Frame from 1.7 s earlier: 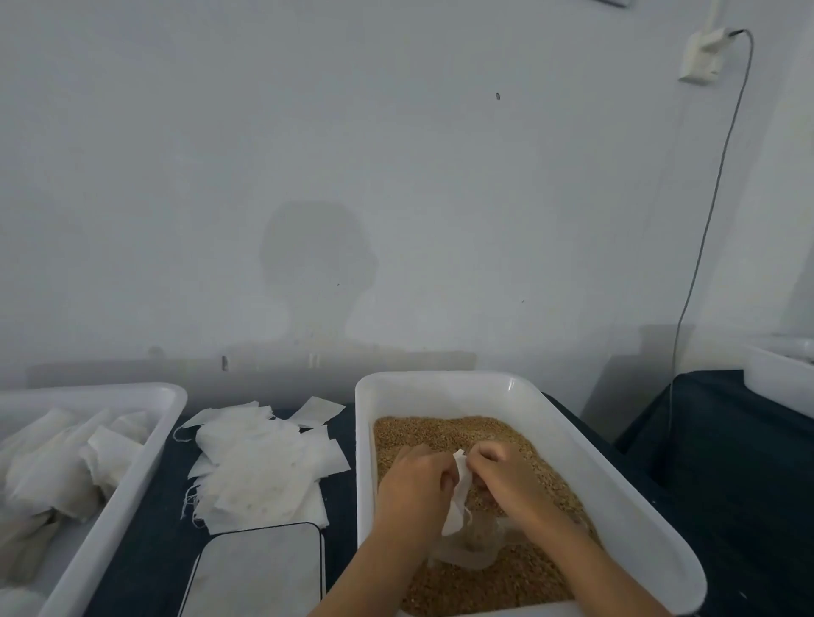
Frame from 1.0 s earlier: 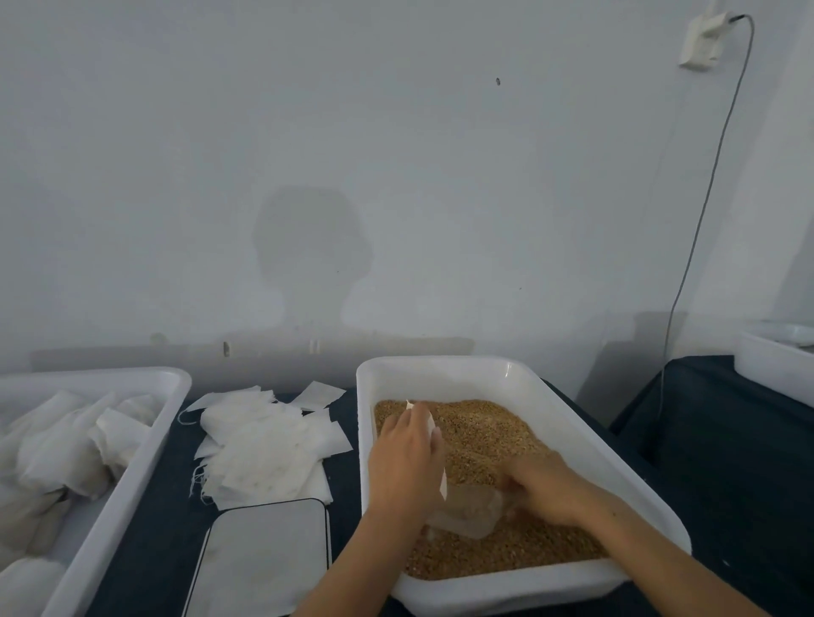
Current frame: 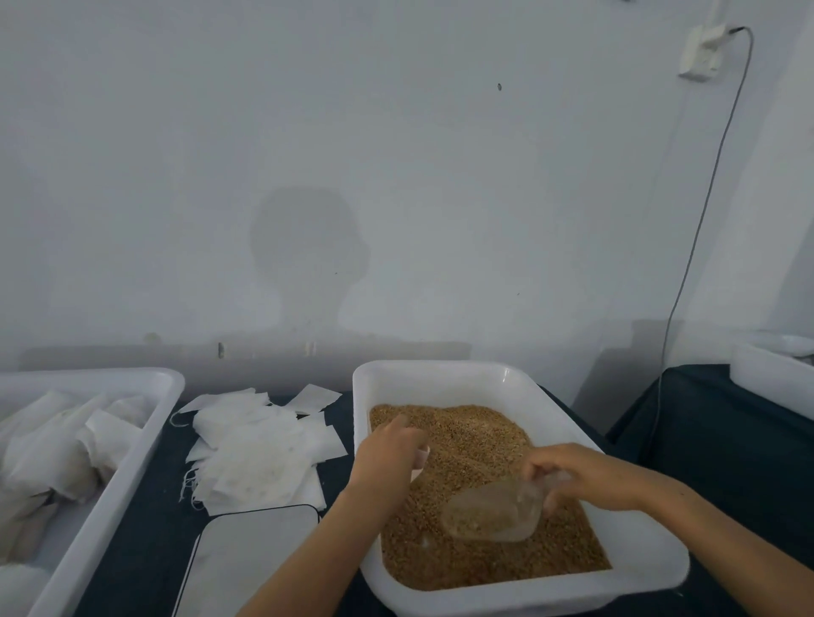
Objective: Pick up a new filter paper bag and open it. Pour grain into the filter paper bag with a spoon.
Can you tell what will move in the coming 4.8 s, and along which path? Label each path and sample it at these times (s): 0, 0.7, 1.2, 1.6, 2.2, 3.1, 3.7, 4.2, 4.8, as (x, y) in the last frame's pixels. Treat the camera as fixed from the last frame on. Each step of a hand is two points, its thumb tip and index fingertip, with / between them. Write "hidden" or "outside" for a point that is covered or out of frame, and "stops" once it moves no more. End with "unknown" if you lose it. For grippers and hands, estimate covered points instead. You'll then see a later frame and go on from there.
clear plastic scoop: (506, 508) (497, 429) (479, 415) (507, 439) (472, 514) (466, 413) (496, 434) (454, 534) (454, 534)
white filter paper bag: (421, 462) (436, 464) (427, 480) (420, 468) (415, 464) (412, 482) (418, 460) (411, 427) (346, 430)
left hand: (406, 447)/(425, 443) (440, 462)/(438, 456) (440, 458)/(438, 453) (415, 431)/(414, 440) (412, 440)/(411, 453) (419, 453)/(419, 455) (399, 434)/(413, 426) (392, 403)/(390, 408) (339, 424)/(339, 414)
right hand: (541, 500)/(534, 493) (536, 399)/(534, 414) (521, 372)/(499, 376) (551, 396)/(525, 397) (503, 508)/(498, 500) (496, 390)/(486, 380) (531, 414)/(514, 399) (465, 494)/(450, 468) (352, 398)/(351, 419)

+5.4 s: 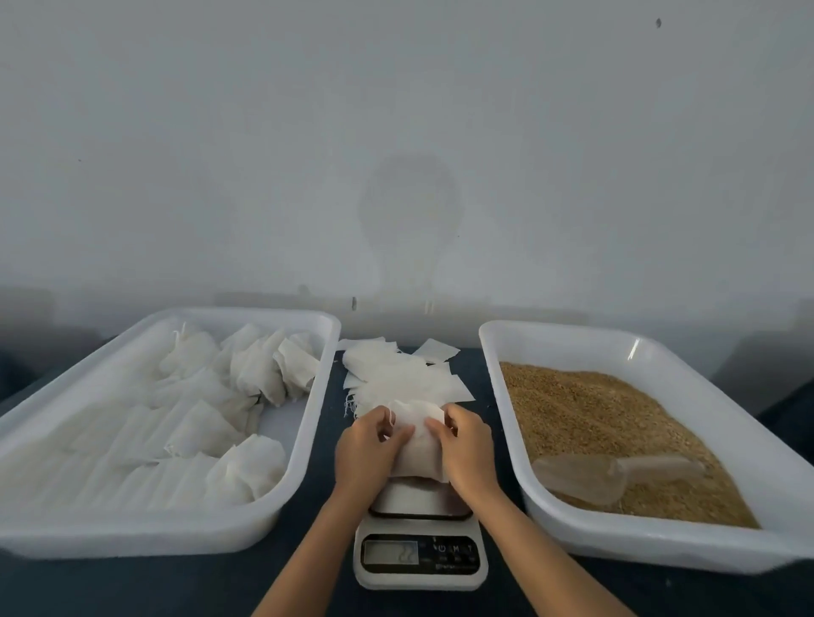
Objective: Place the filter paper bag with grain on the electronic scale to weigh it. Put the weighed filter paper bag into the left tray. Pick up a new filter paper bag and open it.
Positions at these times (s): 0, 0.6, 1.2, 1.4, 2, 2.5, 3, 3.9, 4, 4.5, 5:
white filter paper bag: (417, 441) (417, 442) (417, 442) (417, 442) (411, 432) (270, 375) (231, 422) hidden hidden hidden hidden
white filter paper bag: hidden hidden hidden hidden hidden hidden hidden hidden hidden (393, 350) (568, 396)
left hand: (410, 424)/(391, 439) (354, 417)/(355, 411) (348, 424)/(354, 415) (348, 424)/(355, 414) (426, 412)/(398, 383) (261, 348)/(239, 359) (218, 423)/(215, 415) (283, 347)/(277, 336) (279, 356)/(280, 347) (301, 334)/(303, 335) (558, 346)/(550, 363)
right hand: (427, 416)/(444, 436) (464, 425)/(462, 404) (466, 431)/(462, 414) (463, 430)/(459, 415) (419, 397)/(422, 373) (294, 333)/(278, 318) (250, 433)/(258, 423) (384, 362)/(378, 353) (375, 382)/(388, 364) (418, 330)/(416, 345) (561, 365)/(548, 378)

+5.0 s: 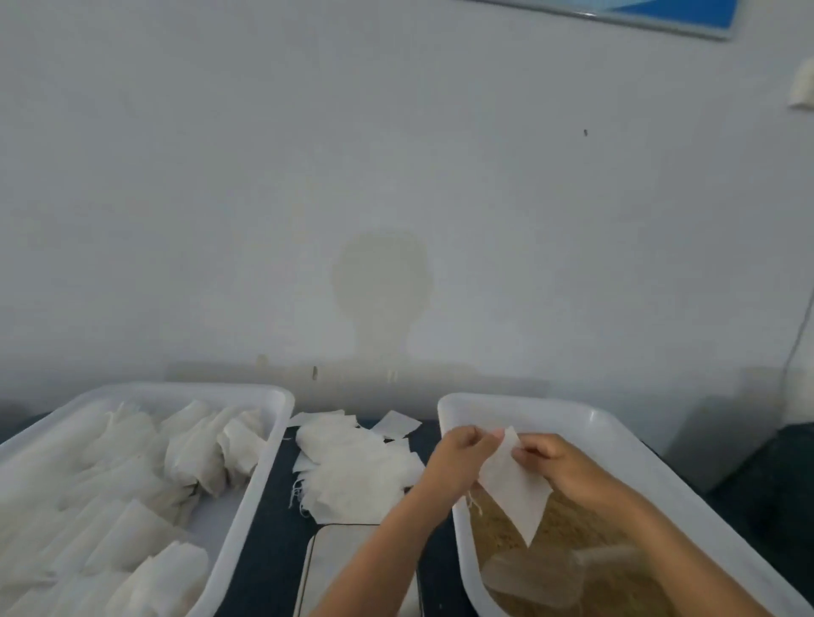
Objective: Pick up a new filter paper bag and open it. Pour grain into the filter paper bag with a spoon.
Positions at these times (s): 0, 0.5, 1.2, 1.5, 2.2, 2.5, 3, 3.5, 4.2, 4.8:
clear plastic scoop: (557, 572) (557, 572) (557, 572) (557, 572) (555, 574) (567, 556) (625, 557) (603, 572) (605, 483) (594, 474)
white filter paper bag: (515, 485) (533, 520) (538, 514) (543, 520) (512, 464) (518, 480) (519, 486) (523, 500) (532, 509) (531, 522)
left hand: (502, 431)/(496, 450) (540, 474)/(533, 489) (541, 483)/(536, 493) (533, 494)/(530, 489) (505, 449)/(503, 459) (504, 454)/(504, 462) (504, 450)/(500, 446) (513, 489)/(526, 490) (535, 508)/(538, 503) (543, 501)/(540, 494)
right hand: (508, 450)/(497, 463) (530, 462)/(537, 490) (534, 477)/(542, 484) (537, 480)/(539, 484) (575, 559)/(569, 538) (595, 537)/(588, 536) (627, 523)/(614, 520) (641, 560)/(624, 551) (651, 479)/(639, 476) (634, 447)/(608, 441)

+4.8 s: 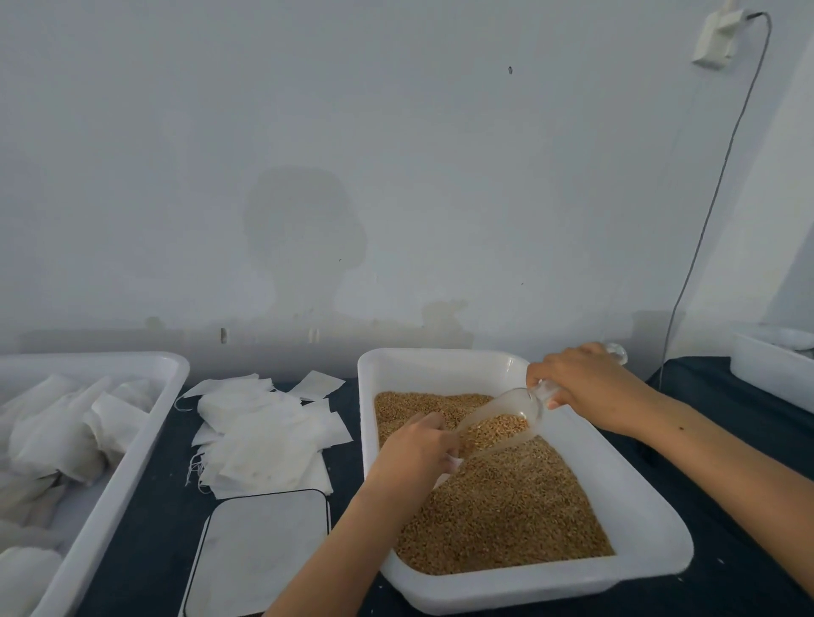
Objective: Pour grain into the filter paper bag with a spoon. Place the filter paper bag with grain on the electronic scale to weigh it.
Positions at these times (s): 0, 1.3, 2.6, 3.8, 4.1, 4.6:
clear plastic scoop: (507, 417) (473, 509) stops
white filter paper bag: (448, 468) (423, 411) (288, 451) (274, 511) (274, 511) (268, 504)
left hand: (459, 448)/(457, 441) (412, 376)/(416, 393) (270, 430)/(260, 445) (183, 489)/(190, 480) (187, 492)/(197, 481) (276, 494)/(250, 445)
right hand: (545, 389)/(522, 384) (512, 486)/(491, 490) (311, 407)/(323, 441) (328, 482)/(327, 463) (323, 485)/(321, 467) (270, 477)/(276, 444)

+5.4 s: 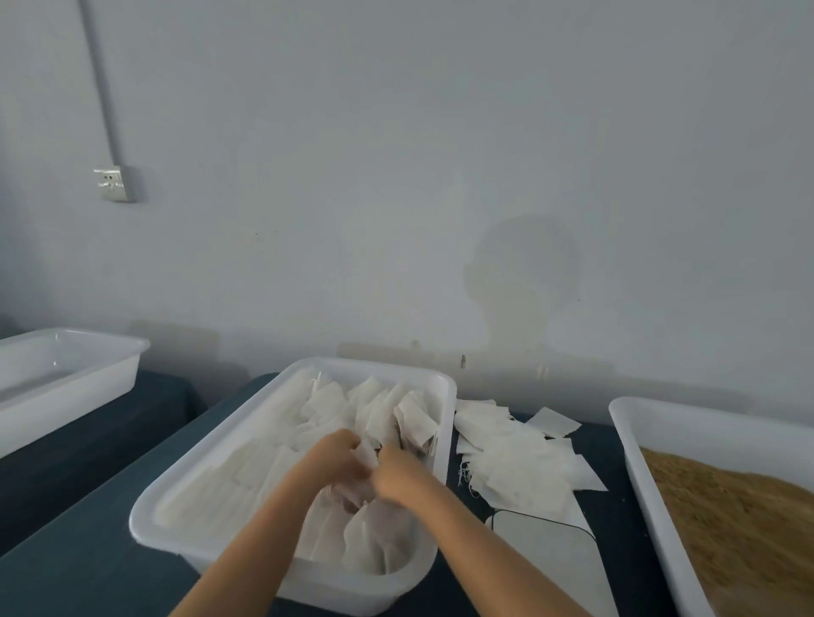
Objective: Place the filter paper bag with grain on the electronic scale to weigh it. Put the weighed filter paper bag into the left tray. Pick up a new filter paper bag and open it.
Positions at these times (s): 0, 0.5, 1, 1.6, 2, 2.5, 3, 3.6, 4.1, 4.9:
white filter paper bag: hidden hidden hidden hidden hidden (569, 426) (802, 511) (797, 550) (797, 549) (798, 521)
left hand: (363, 465)/(353, 459) (364, 464)/(353, 446) (383, 431)/(383, 418) (392, 421)/(399, 417) (461, 404)/(469, 404) (552, 421)/(535, 407) (766, 468)/(755, 472) (780, 500)/(774, 516) (793, 512)/(798, 529) outside/(799, 527)
right hand: (381, 473)/(383, 444) (374, 475)/(372, 465) (489, 492)/(517, 456) (524, 467)/(522, 471) (530, 483)/(518, 486) (580, 393)/(590, 403) (812, 457)/(796, 470) (789, 491)/(807, 521) (791, 492)/(769, 517) (805, 514)/(802, 540)

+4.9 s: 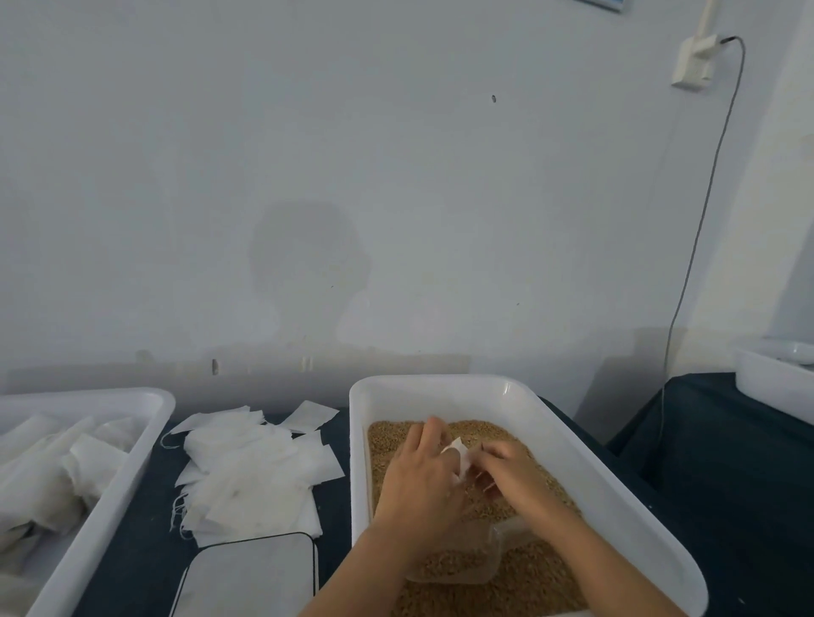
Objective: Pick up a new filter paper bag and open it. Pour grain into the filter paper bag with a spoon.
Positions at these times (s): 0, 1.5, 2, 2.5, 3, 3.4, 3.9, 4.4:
clear plastic scoop: (474, 550) (519, 444) (503, 432) (493, 420) (480, 535) (469, 539) (513, 481) (522, 458)
white filter paper bag: (458, 459) (444, 472) (451, 484) (450, 488) (432, 468) (430, 481) (428, 469) (447, 501)
left hand: (464, 464)/(458, 465) (442, 471)/(448, 461) (448, 473)/(456, 468) (444, 474)/(450, 471) (416, 442)/(425, 448) (410, 468)/(426, 472) (408, 436)/(414, 444) (442, 479)/(454, 478)
right hand: (466, 450)/(462, 474) (561, 450)/(555, 443) (556, 391)/(536, 405) (552, 376)/(508, 382) (492, 494)/(486, 496) (495, 518)/(484, 522) (556, 484)/(545, 478) (574, 442)/(557, 441)

